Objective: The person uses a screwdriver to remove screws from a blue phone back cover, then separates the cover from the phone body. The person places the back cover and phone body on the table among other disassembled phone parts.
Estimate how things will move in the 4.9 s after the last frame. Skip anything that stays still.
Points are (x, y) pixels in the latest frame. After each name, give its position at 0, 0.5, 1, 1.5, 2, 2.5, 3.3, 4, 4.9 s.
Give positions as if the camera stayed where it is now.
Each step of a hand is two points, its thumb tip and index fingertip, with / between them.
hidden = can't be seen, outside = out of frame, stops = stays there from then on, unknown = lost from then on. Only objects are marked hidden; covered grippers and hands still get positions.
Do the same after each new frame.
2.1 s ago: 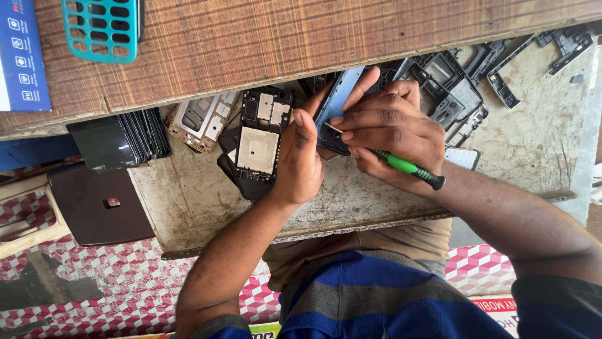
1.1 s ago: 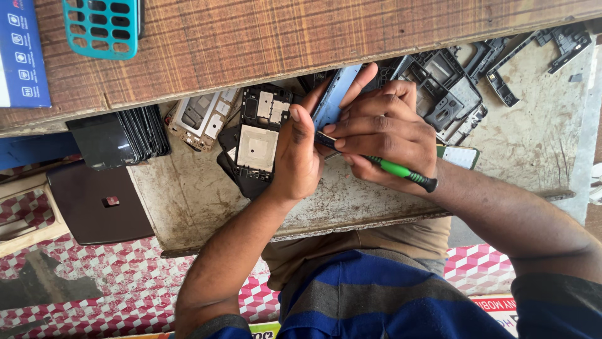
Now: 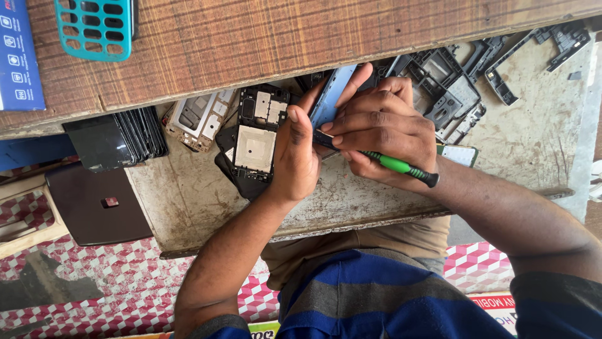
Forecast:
green and black screwdriver: (387, 161) (387, 161) (389, 158) (394, 154) (389, 157) (394, 150) (388, 159) (394, 150) (394, 143)
right hand: (341, 153)/(343, 144) (341, 152)/(343, 144) (341, 152)/(343, 143) (348, 146)/(347, 141) (346, 152)/(346, 145) (347, 144)/(348, 135) (346, 155)/(347, 150) (347, 145)/(348, 137) (345, 143)/(350, 127)

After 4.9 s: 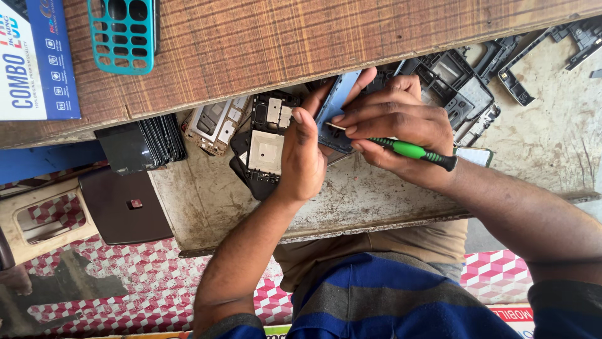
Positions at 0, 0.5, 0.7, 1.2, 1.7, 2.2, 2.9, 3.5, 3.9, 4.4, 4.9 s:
right hand: (352, 147)/(356, 131) (355, 148)/(355, 139) (354, 154)/(354, 147) (357, 151)/(358, 146) (357, 153)/(355, 146) (355, 148)/(356, 139) (357, 144)/(358, 136) (358, 150)/(357, 146) (353, 146)/(357, 136) (353, 153)/(353, 146) (357, 145)/(359, 137)

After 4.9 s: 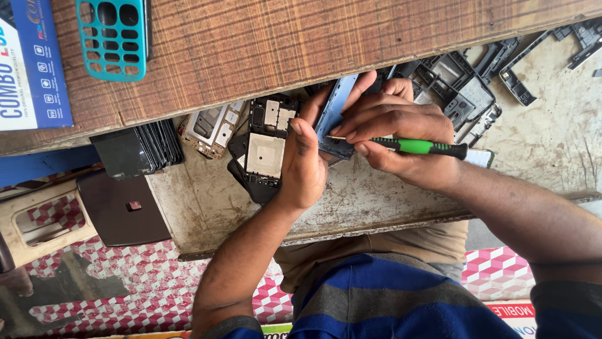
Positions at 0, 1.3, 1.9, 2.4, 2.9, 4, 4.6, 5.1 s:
green and black screwdriver: (404, 145) (400, 148) (413, 134) (421, 135) (423, 131) (435, 110) (430, 125) (431, 136)
blue phone back cover frame: (340, 104) (338, 103) (338, 107) (347, 99) (347, 93) (337, 92) stops
left hand: (292, 126)/(346, 83) (294, 129)/(346, 81) (286, 115)/(345, 75) (327, 100)/(340, 94) (336, 115)/(315, 86) (349, 126)/(346, 116) (334, 127)/(339, 140) (296, 94)/(283, 102)
right hand: (356, 148)/(358, 139) (352, 151)/(351, 144) (365, 146)/(361, 139) (392, 150)/(369, 128) (401, 143)/(374, 118) (443, 98)/(394, 118) (428, 140)/(390, 125) (418, 160)/(379, 125)

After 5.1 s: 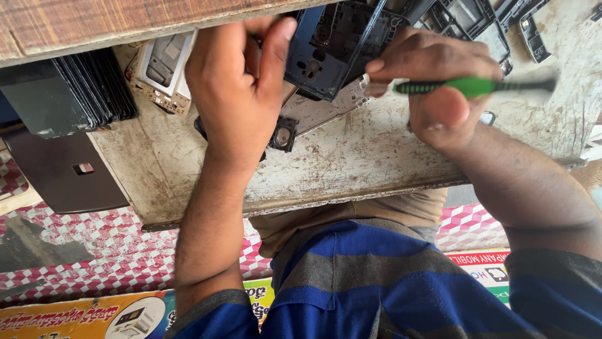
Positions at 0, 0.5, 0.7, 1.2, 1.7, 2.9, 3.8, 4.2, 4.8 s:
green and black screwdriver: (456, 87) (397, 100) (406, 86) (408, 57) (427, 33) (383, 106) (372, 111) (376, 120) (425, 72)
blue phone back cover frame: (337, 28) (347, 25) (346, 26) (356, 38) (357, 54) (331, 45) (337, 40) (340, 34) (344, 35)
left hand: (284, 31)/(267, 41) (343, 73)/(304, 1) (344, 80)/outside (338, 101)/(331, 8) (330, 89)/(309, 10) (323, 67)/(323, 21) (320, 67)/(321, 23) (320, 67)/(323, 25) (319, 66)/(326, 36)
right hand: (439, 118)/(387, 75) (356, 116)/(355, 73) (353, 94)/(356, 73) (349, 66)/(365, 28) (368, 36)/outside (351, 84)/(370, 71) (340, 92)/(350, 86) (345, 100)/(353, 95) (408, 42)/(409, 45)

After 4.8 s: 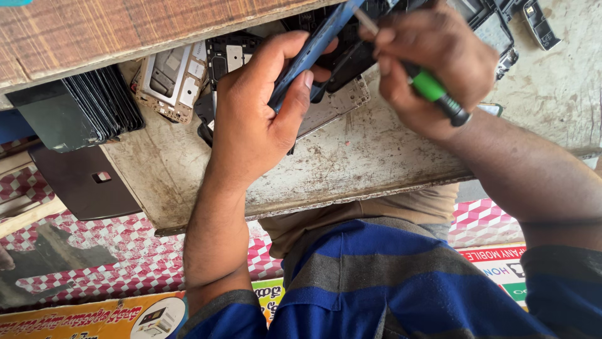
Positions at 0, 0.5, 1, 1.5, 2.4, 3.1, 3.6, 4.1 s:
blue phone back cover frame: (325, 42) (324, 39) (320, 39) (321, 36) (320, 32) (341, 31) (365, 58) (339, 77)
left hand: (308, 72)/(312, 43) (299, 73)/(305, 48) (307, 57)/(297, 51) (304, 51)/(289, 45) (304, 47)/(292, 26) (339, 43)/outside (364, 39)/outside (339, 80)/(334, 1)
right hand: (396, 44)/(396, 47) (385, 59)/(394, 56) (384, 31)/(390, 32) (367, 39)/(372, 37) (361, 66)/(357, 67) (380, 58)/(369, 32) (357, 39)/(330, 26) (391, 73)/outside

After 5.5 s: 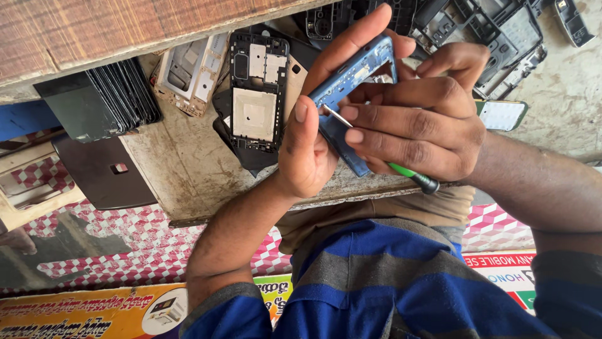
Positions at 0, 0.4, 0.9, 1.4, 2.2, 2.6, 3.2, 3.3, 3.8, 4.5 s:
green and black screwdriver: (389, 163) (410, 148) (432, 119) (428, 114) (406, 117) (409, 130) (403, 104) (406, 98) (436, 60) (446, 57)
blue phone back cover frame: (359, 104) (350, 122) (349, 90) (351, 84) (338, 86) (355, 81) (352, 69) (341, 68) (341, 69) (366, 68)
left hand: (293, 106)/(371, 37) (303, 105)/(359, 62) (294, 50)/(335, 15) (306, 33)/(335, 18) (254, 40)/(303, 9) (283, 31)/(325, 5) (300, 17)/(332, 7) (283, 20)/(320, 12) (283, 39)/(303, 24) (346, 73)/(343, 69)
right hand: (352, 143)/(350, 138) (381, 132)/(387, 131) (396, 87)/(379, 72) (398, 92)/(382, 69) (372, 105)/(369, 87) (372, 115)/(363, 88) (372, 91)/(364, 67) (375, 91)/(368, 64) (406, 42)/(397, 43) (407, 50)/(412, 40)

